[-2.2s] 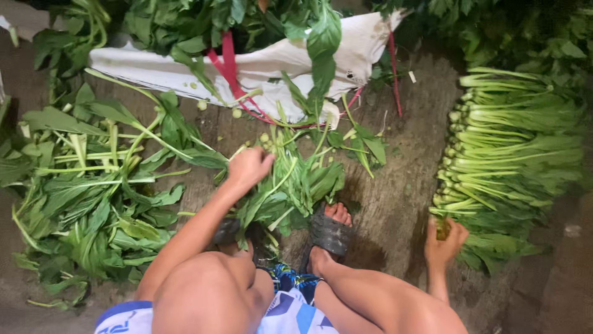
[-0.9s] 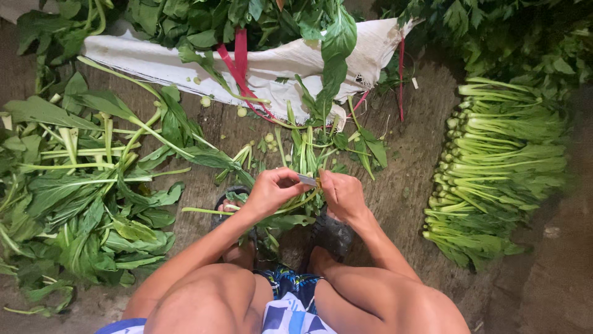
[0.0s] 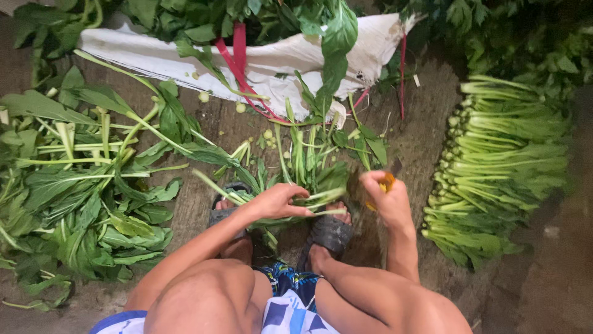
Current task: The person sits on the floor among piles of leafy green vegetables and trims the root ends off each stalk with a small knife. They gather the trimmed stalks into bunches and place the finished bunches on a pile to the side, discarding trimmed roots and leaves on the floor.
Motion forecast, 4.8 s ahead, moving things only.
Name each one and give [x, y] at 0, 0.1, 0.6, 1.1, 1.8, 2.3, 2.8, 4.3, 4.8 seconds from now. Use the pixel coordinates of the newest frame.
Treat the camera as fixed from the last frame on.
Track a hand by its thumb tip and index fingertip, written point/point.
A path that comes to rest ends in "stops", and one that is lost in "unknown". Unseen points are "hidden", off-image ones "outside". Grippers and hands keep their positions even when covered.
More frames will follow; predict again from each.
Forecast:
small knife with yellow handle: [383, 184] [374, 184] [357, 197] [461, 196] [372, 192] [331, 192] [331, 192] [433, 189] [405, 190]
small bunch of trimmed green stalks: [310, 199] [309, 199] [320, 202] [411, 196] [361, 193] [338, 199] [336, 200] [376, 195] [366, 197]
leafy green stalk: hidden hidden hidden [287, 172] [302, 174] [305, 194] [307, 195] hidden hidden
leafy green stalk: hidden hidden hidden hidden hidden hidden hidden [292, 164] [313, 163]
left hand: [309, 213]/[308, 196] [306, 213]/[308, 194] [311, 213]/[308, 194] [290, 152]/[284, 154] [306, 174]/[305, 167] [315, 192]/[318, 182] [317, 193]/[320, 184] [289, 149]/[279, 147] [327, 147]/[320, 145]
right hand: [366, 180]/[362, 181] [362, 177]/[356, 177] [347, 189]/[348, 190] [444, 191]/[436, 195] [351, 188]/[363, 194] [326, 198]/[337, 192] [326, 199]/[336, 193] [407, 186]/[410, 189] [376, 186]/[384, 190]

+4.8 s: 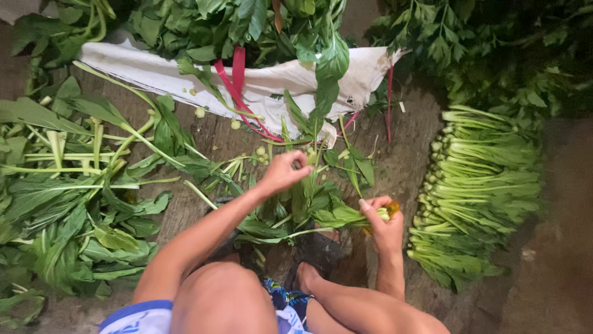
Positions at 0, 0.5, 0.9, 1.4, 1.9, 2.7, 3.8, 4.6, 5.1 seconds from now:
small knife with yellow handle: [391, 210] [342, 208] [335, 208] [356, 202] [446, 233] [425, 246] [390, 203] [369, 202] hidden
small bunch of trimmed green stalks: [354, 216] [338, 215] [336, 217] [347, 210] [384, 218] [438, 254] hidden hidden hidden
leafy green stalk: [304, 181] [311, 200] [308, 208] [321, 212] hidden hidden hidden hidden hidden
clump of loose leaf scraps: hidden [248, 194] [248, 194] [248, 194] [248, 194] [287, 198] [203, 201] [136, 208] hidden
left hand: [318, 166]/[311, 164] [317, 198]/[322, 188] [317, 201]/[322, 196] [315, 206]/[326, 197] [302, 242]/[311, 218] [279, 224]/[303, 215] [194, 197]/[186, 183] [155, 52]/[112, 6] outside
right hand: [364, 205]/[372, 209] [328, 204]/[339, 203] [323, 208]/[333, 207] [326, 209]/[331, 203] [423, 224]/[419, 221] [411, 234]/[435, 233] [384, 186]/[384, 189] [378, 179]/[374, 181] unknown

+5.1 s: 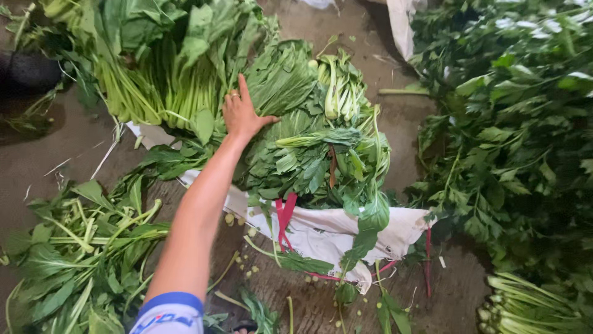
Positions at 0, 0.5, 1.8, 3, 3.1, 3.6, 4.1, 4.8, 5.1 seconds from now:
large handful of untrimmed greens: [276, 83] [271, 111] [229, 250] [236, 260] stops
left hand: [282, 120]/[238, 62] [265, 159]/[235, 122] [282, 272]/[276, 261] outside/[325, 329] outside/[325, 330] outside outside outside outside

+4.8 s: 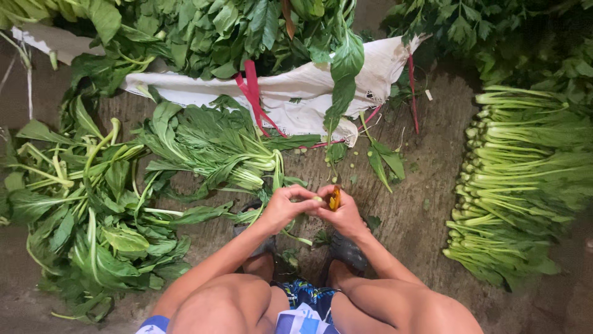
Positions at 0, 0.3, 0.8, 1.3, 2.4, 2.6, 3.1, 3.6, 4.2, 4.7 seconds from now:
small knife with yellow handle: [335, 197] [339, 208] [432, 196] [449, 199] [367, 206] [348, 202] [345, 203] [367, 197] [398, 190] [405, 195]
bunch of trimmed green stalks: [317, 202] [325, 214] [371, 201] [391, 217] [366, 211] [352, 212] [352, 212] [356, 213] [354, 211] [362, 205]
leafy green stalk: hidden hidden hidden hidden [322, 202] [322, 215] [322, 220] [322, 216] hidden hidden
left hand: [316, 204]/[317, 199] [321, 217]/[319, 211] [304, 236]/[299, 231] [287, 169]/[272, 154] [326, 197]/[333, 192] [326, 198]/[335, 194] [329, 201]/[339, 198] [330, 201]/[334, 197] [321, 201]/[320, 205] [271, 169]/[272, 150]
right hand: [316, 210]/[320, 196] [325, 224]/[329, 213] [413, 206]/[412, 208] [430, 199]/[429, 200] [352, 205]/[363, 203] [339, 209]/[352, 203] [342, 209]/[350, 199] [347, 205]/[354, 204] [373, 194]/[373, 190] [381, 194]/[387, 191]

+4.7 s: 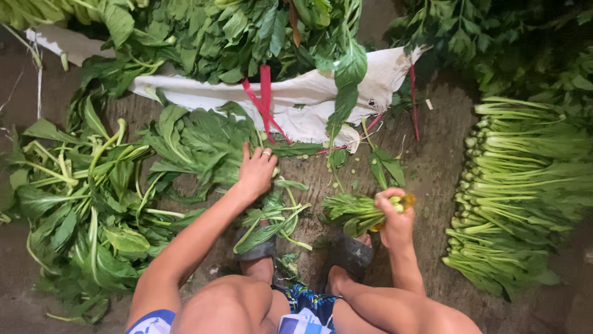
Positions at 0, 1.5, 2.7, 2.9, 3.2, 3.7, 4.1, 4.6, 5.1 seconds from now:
small knife with yellow handle: [406, 201] [344, 214] [443, 208] [377, 213] [338, 213] [348, 211] [361, 201] [371, 197] [481, 208]
bunch of trimmed green stalks: [363, 211] [350, 224] [389, 202] [369, 210] [345, 223] [347, 216] [346, 208] [341, 205] [412, 189]
few thick leafy green stalks: hidden [319, 207] [314, 201] [322, 206] [326, 205] [326, 209] [340, 198] hidden hidden
left hand: [273, 173]/[274, 155] [332, 220]/[328, 208] [325, 218]/[325, 192] [329, 219]/[331, 196] [326, 218]/[327, 196] [330, 223]/[330, 204] [335, 202]/[349, 192] [324, 190]/[328, 182] [291, 188]/[288, 172]
right hand: [382, 200]/[388, 197] [343, 220]/[352, 212] [399, 203]/[413, 197] [359, 214]/[369, 201] [334, 226]/[342, 211] [339, 221]/[347, 208] [338, 214]/[340, 195] [345, 200]/[348, 185] [447, 190]/[455, 171]

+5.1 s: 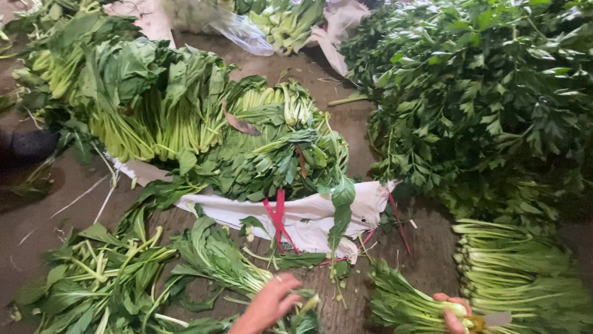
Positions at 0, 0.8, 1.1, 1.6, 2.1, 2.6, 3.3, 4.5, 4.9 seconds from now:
small knife with yellow handle: [482, 322] [451, 317] [392, 312] [356, 310] [352, 313] [382, 304] [368, 306] [346, 314] [359, 314]
bunch of trimmed green stalks: [412, 302] [407, 318] [378, 310] [355, 320] [354, 324] [369, 308] [352, 309] [346, 323] [354, 320]
few slender leafy green stalks: hidden [259, 270] [300, 293] [310, 326] [309, 333] [320, 309] [324, 316] [313, 306] [315, 304]
left hand: [295, 297]/[294, 281] [261, 279]/[261, 266] [307, 295]/[306, 279] [325, 309]/[330, 302] [328, 314]/[334, 307] [328, 319]/[333, 300] [338, 320]/[343, 299] [329, 309]/[328, 299] [325, 306]/[326, 295]
right hand: [444, 302]/[447, 283] [415, 314]/[418, 301] [366, 314]/[370, 298] [345, 323]/[346, 299] [343, 329]/[343, 303] [354, 317]/[357, 300] [341, 315]/[348, 298] [335, 327]/[340, 305] [342, 325]/[349, 308]

